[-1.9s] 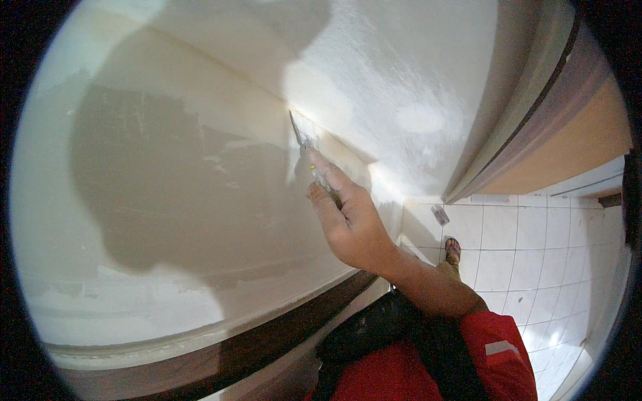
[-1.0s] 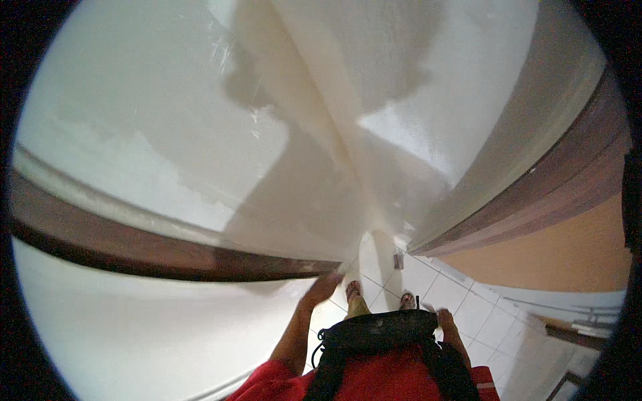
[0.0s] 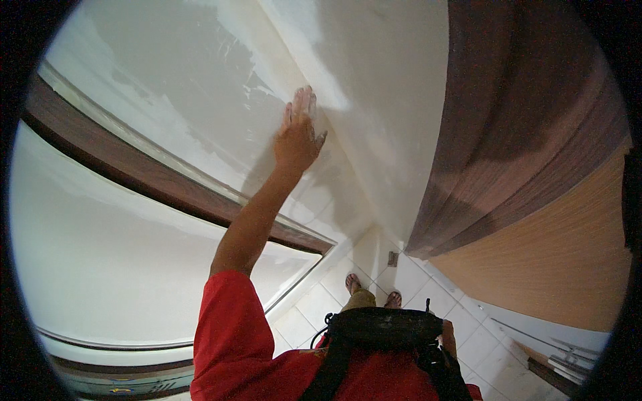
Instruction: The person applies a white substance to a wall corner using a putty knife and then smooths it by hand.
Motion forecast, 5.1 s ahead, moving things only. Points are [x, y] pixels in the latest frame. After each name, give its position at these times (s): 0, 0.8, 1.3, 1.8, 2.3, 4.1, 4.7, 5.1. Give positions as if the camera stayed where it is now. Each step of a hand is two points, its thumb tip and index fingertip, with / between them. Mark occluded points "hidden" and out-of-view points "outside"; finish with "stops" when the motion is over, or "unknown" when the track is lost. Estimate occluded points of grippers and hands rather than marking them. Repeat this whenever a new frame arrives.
metal putty knife: [442, 314] [436, 319] [437, 326] [388, 270] [375, 250] [372, 241] stops
left hand: [327, 129]/[312, 94] [334, 145]/[335, 111] [348, 167]/[348, 138] [368, 202]/[368, 177] [359, 170]/[368, 155] [368, 189]/[368, 171] [367, 195]/[370, 179] [369, 189]/[371, 173]
right hand: [431, 321]/[433, 324] [431, 321]/[433, 319] [431, 330]/[437, 326] [385, 278]/[390, 272] [371, 252]/[372, 247] [371, 250]/[377, 243] stops

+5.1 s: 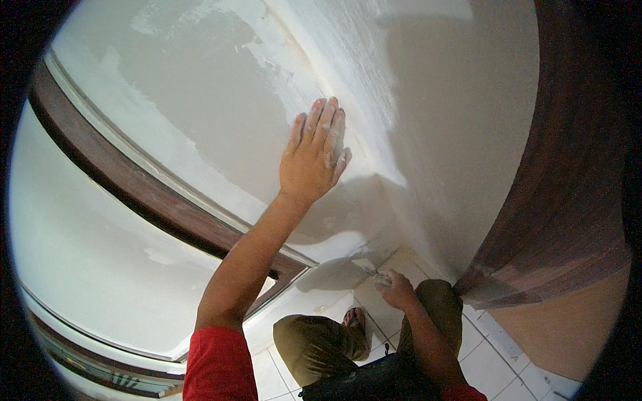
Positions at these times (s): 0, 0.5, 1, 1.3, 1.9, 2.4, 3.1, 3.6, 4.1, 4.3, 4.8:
metal putty knife: [377, 275] [377, 274] [378, 274] [378, 274] [377, 276] [378, 274] [378, 275] [379, 275] [377, 268] [363, 241] [316, 160]
left hand: [347, 150]/[340, 111] [356, 184]/[358, 144] [355, 165]/[346, 118] [363, 151]/[345, 107] [369, 199]/[372, 161] [357, 186]/[365, 154] [357, 183]/[364, 143] [336, 138]/[338, 97] [330, 164]/[330, 126] [255, 132]/[249, 91] [161, 103]/[137, 76]
right hand: [375, 284]/[382, 276] [376, 284]/[386, 274] [375, 286]/[385, 277] [377, 285]/[383, 274] [376, 286]/[384, 276] [376, 284]/[382, 274] [377, 285]/[385, 276] [375, 283]/[383, 275] [373, 280]/[380, 270] [361, 255]/[366, 245] [302, 174]/[324, 148]

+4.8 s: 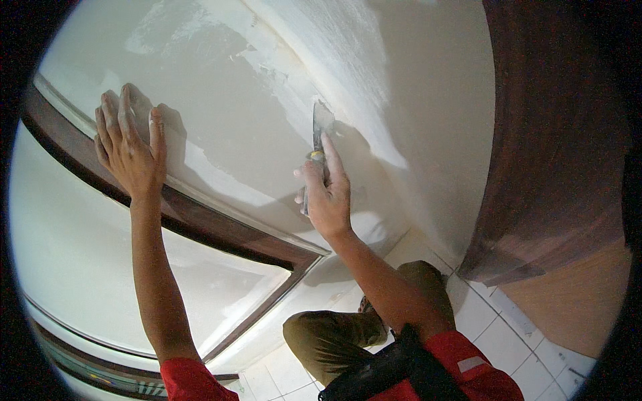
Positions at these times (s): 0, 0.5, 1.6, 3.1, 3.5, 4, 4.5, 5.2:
metal putty knife: [318, 148] [311, 137] [312, 129] [306, 114] [301, 106] [314, 125] [321, 136] [312, 153]
right hand: [306, 164]/[325, 136] [299, 144]/[319, 120] [302, 139]/[317, 117] [294, 122]/[316, 99] [287, 115]/[311, 95] [302, 132]/[322, 111] [310, 142]/[330, 120] [304, 169]/[324, 133]

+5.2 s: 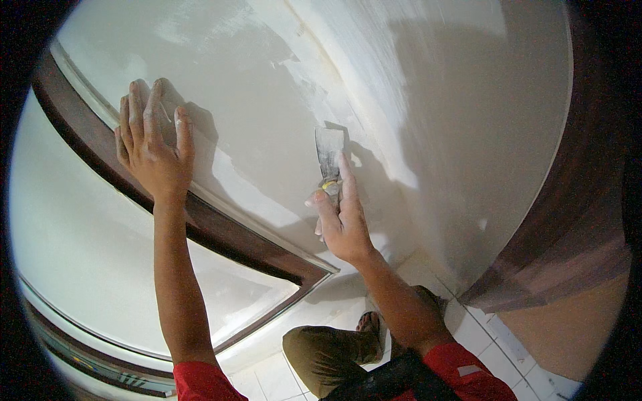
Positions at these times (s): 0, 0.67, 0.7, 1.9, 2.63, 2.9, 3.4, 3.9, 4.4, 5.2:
metal putty knife: [330, 178] [321, 147] [319, 148] [306, 109] [305, 119] [307, 123] [309, 112] [323, 167] [319, 139] [311, 114]
right hand: [322, 193]/[343, 159] [316, 166]/[324, 127] [314, 164]/[322, 125] [295, 122]/[308, 96] [292, 129]/[306, 104] [297, 131]/[312, 109] [300, 119]/[315, 99] [315, 184]/[330, 145] [316, 148]/[318, 115] [312, 133]/[312, 104]

